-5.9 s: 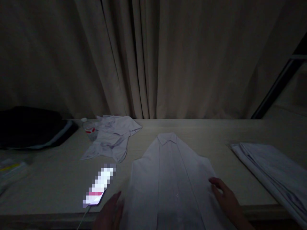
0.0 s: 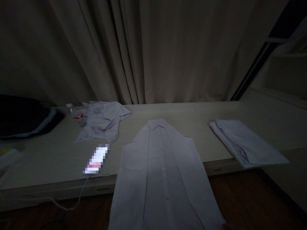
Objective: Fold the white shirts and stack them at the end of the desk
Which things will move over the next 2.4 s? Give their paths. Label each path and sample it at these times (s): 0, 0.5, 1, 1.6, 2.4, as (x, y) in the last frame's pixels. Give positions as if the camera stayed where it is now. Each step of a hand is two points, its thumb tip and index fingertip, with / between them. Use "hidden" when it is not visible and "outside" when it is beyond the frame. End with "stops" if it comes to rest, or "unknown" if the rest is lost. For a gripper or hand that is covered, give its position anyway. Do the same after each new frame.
white button-up shirt: hidden (162, 169) (157, 137) (156, 141) (156, 130)

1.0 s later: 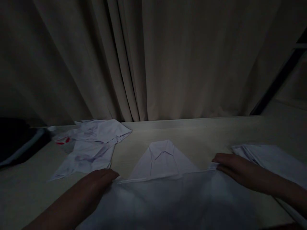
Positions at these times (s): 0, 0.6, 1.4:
white button-up shirt: (167, 195) (163, 177) (162, 161)
left hand: (109, 184)/(116, 178) (134, 167)/(135, 164) (137, 139)/(135, 142)
right hand: (218, 167)/(213, 168) (185, 157)/(186, 153) (182, 135)/(184, 137)

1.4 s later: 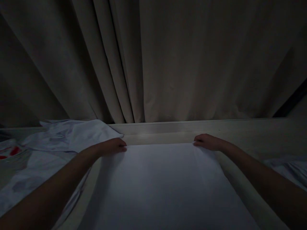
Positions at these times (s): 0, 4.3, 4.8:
white button-up shirt: (164, 188) outside outside
right hand: (193, 144)/(196, 148) (89, 211)/(100, 193) (95, 205)/(105, 185)

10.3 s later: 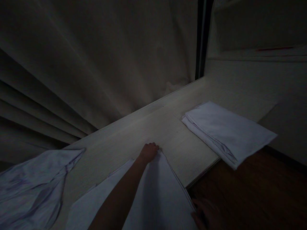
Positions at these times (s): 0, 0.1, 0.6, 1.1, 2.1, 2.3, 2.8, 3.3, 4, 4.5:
white button-up shirt: (139, 201) (138, 203) (137, 201) (137, 200) (136, 203) (135, 205) (131, 215) (134, 219) (130, 207) (120, 198)
left hand: (156, 150)/(158, 150) (155, 151)/(157, 152) (153, 154)/(156, 151) (156, 151)/(156, 147) (159, 145)/(159, 145) (159, 145)/(159, 144) (161, 145)/(159, 142) outside (95, 206)/(90, 197) outside
right hand: (194, 214)/(191, 203) (194, 216)/(193, 208) (196, 223)/(195, 218) (196, 226)/(195, 217) (199, 228)/(200, 228) (201, 226)/(201, 229) (205, 222)/(204, 221) (203, 217)/(202, 211) (151, 163)/(153, 152) (172, 168)/(178, 163)

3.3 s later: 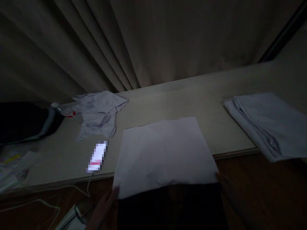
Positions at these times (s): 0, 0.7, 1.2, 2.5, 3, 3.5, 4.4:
white button-up shirt: (164, 153) (159, 147) (156, 138) stops
left hand: (113, 189)/(116, 191) (136, 137)/(132, 130) (113, 152)/(115, 154) (115, 170)/(121, 174) (115, 168)/(120, 172) (118, 167)/(123, 173) (115, 169)/(118, 176)
right hand: (221, 174)/(219, 171) (181, 126)/(184, 120) (204, 135)/(208, 134) (199, 156)/(200, 168) (136, 167)/(132, 183) unknown

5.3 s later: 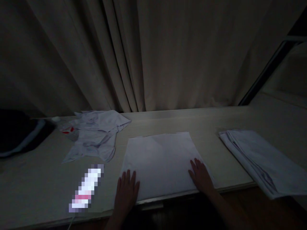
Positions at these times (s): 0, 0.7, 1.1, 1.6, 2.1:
left hand: (137, 183)/(135, 172) (117, 211)/(117, 195) (120, 214)/(121, 198) stops
right hand: (190, 170)/(191, 161) (127, 223)/(124, 196) (131, 219)/(129, 193) (160, 211)/(156, 188) (191, 202)/(188, 180)

